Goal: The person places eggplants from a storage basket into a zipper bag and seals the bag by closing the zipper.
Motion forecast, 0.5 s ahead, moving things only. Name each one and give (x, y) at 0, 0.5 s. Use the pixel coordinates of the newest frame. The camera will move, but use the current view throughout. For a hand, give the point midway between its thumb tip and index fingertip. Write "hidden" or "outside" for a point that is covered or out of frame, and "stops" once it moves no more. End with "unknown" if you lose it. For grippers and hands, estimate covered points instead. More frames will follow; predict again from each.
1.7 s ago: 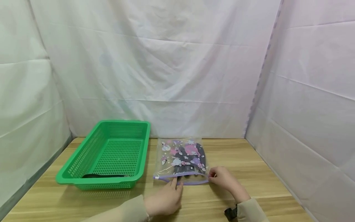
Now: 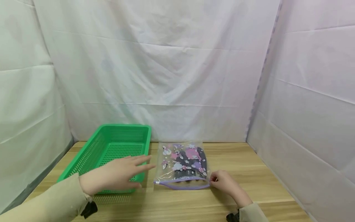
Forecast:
left hand: (148, 177) (117, 160)

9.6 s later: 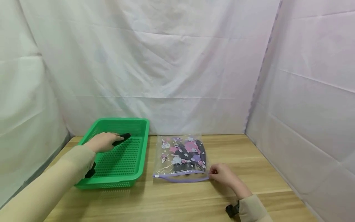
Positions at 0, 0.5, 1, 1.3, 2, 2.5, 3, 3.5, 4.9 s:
dark purple eggplant: (113, 143) (115, 138) (117, 137) (118, 136) (121, 135) (130, 136) (145, 141) (157, 150) (164, 187)
left hand: (116, 143) (118, 140) (119, 139) (119, 137) (123, 136) (131, 138) (144, 144) (157, 154) (164, 195)

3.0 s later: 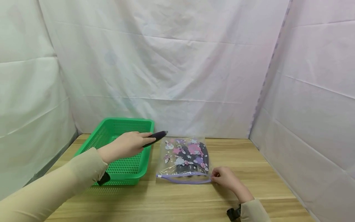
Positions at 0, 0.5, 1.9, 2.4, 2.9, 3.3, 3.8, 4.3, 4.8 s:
dark purple eggplant: (149, 141) (160, 151) (166, 187) (160, 185) (161, 185) (166, 181) (169, 177) stops
left hand: (148, 144) (161, 155) (165, 194) (160, 192) (160, 193) (165, 192) (171, 186) (170, 188) (169, 190)

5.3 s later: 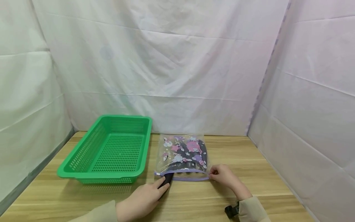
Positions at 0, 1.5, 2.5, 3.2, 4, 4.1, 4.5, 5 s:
dark purple eggplant: (168, 175) (172, 168) (172, 167) (171, 160) (170, 155) stops
left hand: (164, 192) (168, 188) (171, 193) (172, 189) (177, 185) (176, 186) (172, 181) (165, 176)

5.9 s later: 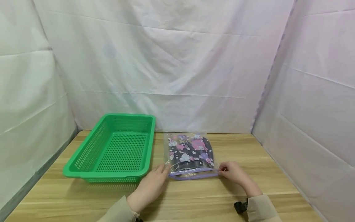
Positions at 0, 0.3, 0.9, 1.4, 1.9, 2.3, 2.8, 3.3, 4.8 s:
left hand: (167, 173) (164, 174) (160, 180) (162, 177) (164, 173) (164, 172) stops
right hand: (220, 175) (220, 176) (220, 177) (220, 177) (214, 169) (189, 167) (171, 173) (170, 171) (174, 170)

